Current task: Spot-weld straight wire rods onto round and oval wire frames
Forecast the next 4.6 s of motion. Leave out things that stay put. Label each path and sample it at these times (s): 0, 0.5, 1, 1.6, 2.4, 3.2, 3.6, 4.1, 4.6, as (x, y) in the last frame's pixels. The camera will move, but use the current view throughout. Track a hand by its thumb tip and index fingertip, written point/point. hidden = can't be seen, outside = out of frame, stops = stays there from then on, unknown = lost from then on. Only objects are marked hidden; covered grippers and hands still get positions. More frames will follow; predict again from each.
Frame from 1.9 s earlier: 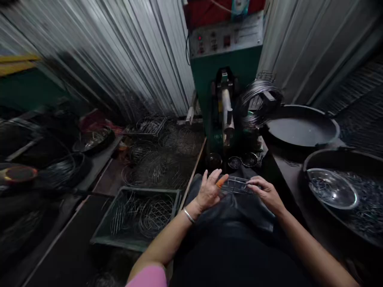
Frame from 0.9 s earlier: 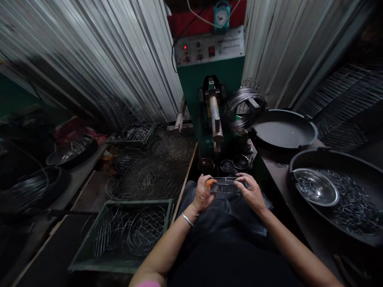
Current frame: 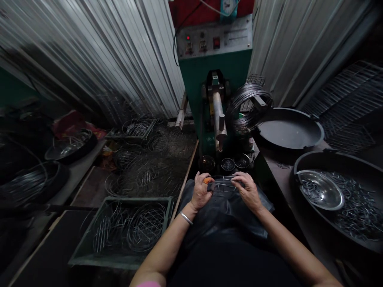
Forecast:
round wire rack: (223, 184) (221, 180) (222, 161) (220, 157) (221, 158) (222, 160) stops
left hand: (211, 186)/(213, 181) (209, 181)/(212, 177) (211, 161)/(212, 160) (211, 158)/(212, 157) (211, 157)/(212, 157) (213, 167)/(209, 158) (241, 170)/(223, 162) (237, 166)/(227, 164) (229, 165)/(220, 163)
right hand: (232, 181)/(232, 182) (231, 178)/(230, 178) (229, 158)/(228, 159) (227, 153)/(227, 155) (226, 151)/(227, 153) (242, 161)/(242, 160) (242, 162)/(240, 161) (243, 163)/(241, 163) (236, 163)/(234, 164)

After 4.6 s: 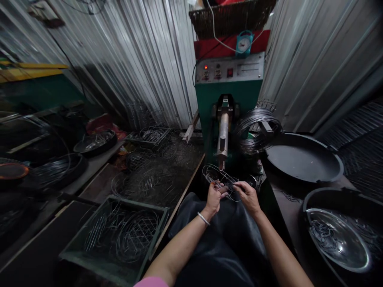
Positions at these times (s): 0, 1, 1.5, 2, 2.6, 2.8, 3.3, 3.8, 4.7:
left hand: (228, 187)/(219, 182) (215, 180)/(214, 180) (211, 175)/(212, 174) unknown
right hand: (234, 185)/(232, 186) (235, 189)/(233, 188) (227, 176)/(227, 177) (232, 179)/(232, 178) (239, 190)/(238, 190) (239, 189)/(238, 189) (230, 178)/(230, 181) (236, 182)/(235, 180) (228, 174)/(228, 175)

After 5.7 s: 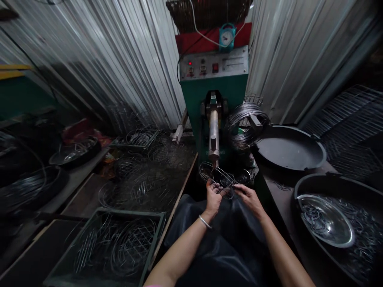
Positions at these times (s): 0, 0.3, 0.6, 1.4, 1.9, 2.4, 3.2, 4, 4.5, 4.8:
left hand: (228, 188)/(214, 179) (220, 183)/(210, 177) (218, 182)/(209, 176) (216, 181)/(208, 176) (216, 176)/(209, 175) (209, 175)/(208, 178) unknown
right hand: (234, 190)/(232, 186) (226, 184)/(225, 184) (222, 181)/(223, 182) (219, 175)/(221, 179) (220, 171)/(220, 173) (229, 180)/(228, 180) (220, 171)/(220, 171) (232, 187)/(230, 185) (221, 178)/(222, 178) (219, 176)/(219, 178)

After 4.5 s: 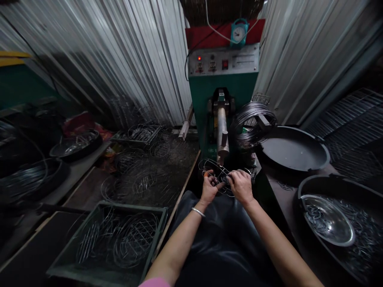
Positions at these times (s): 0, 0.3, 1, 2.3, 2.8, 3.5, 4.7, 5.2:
round wire rack: (218, 177) (218, 179) (218, 180) (220, 176) (219, 175) (219, 174) (212, 190) (211, 194)
left hand: (225, 184)/(213, 172) (223, 184)/(212, 172) (220, 183)/(210, 172) (222, 179)/(212, 168) (223, 179)/(213, 168) (212, 174)/(206, 171) (193, 189)/(195, 180) (188, 192)/(195, 186)
right hand: (228, 176)/(228, 177) (226, 174)/(225, 176) (226, 180)/(225, 180) (231, 176)/(228, 177) (230, 175)/(228, 176) (230, 170)/(227, 170) (244, 190)/(240, 182) (253, 207)/(253, 198)

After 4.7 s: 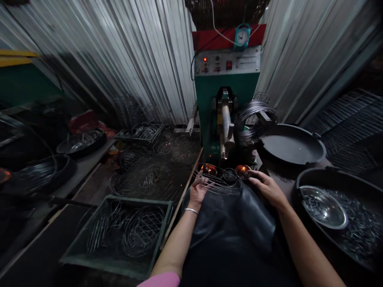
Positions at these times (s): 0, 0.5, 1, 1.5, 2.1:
round wire rack: (218, 180) (217, 183) (207, 173) (209, 198) (216, 210)
left hand: (201, 179)/(202, 172) (196, 181)/(202, 176) (217, 193)/(219, 175) (214, 206)/(217, 196) (223, 222)/(229, 214)
right hand: (247, 178)/(244, 172) (256, 193)/(256, 186) (254, 184)/(251, 179) (228, 193)/(226, 192) (237, 209)/(230, 210)

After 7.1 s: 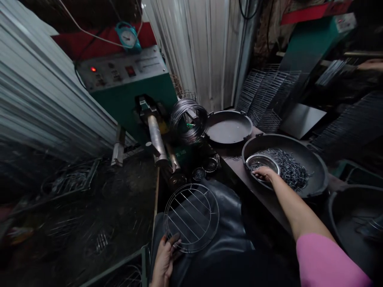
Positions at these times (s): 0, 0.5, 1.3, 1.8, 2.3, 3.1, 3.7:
round wire rack: (191, 218) (192, 216) (167, 207) (177, 200) (170, 181) (165, 181) (164, 175)
handful of short wire pieces: (254, 171) (256, 172) (223, 200) (227, 194) (228, 195) (225, 192) (180, 181)
left hand: (175, 237)/(169, 230) (175, 233)/(171, 227) (156, 234)/(148, 230) (163, 224)/(152, 215) (162, 203)/(151, 198) (150, 199)/(152, 198) (150, 193)/(148, 197)
right hand: (250, 172)/(254, 173) (251, 172)/(255, 172) (222, 200)/(222, 199) (224, 197)/(225, 195) (224, 197)/(226, 194) (221, 194)/(223, 193) (177, 181)/(178, 181)

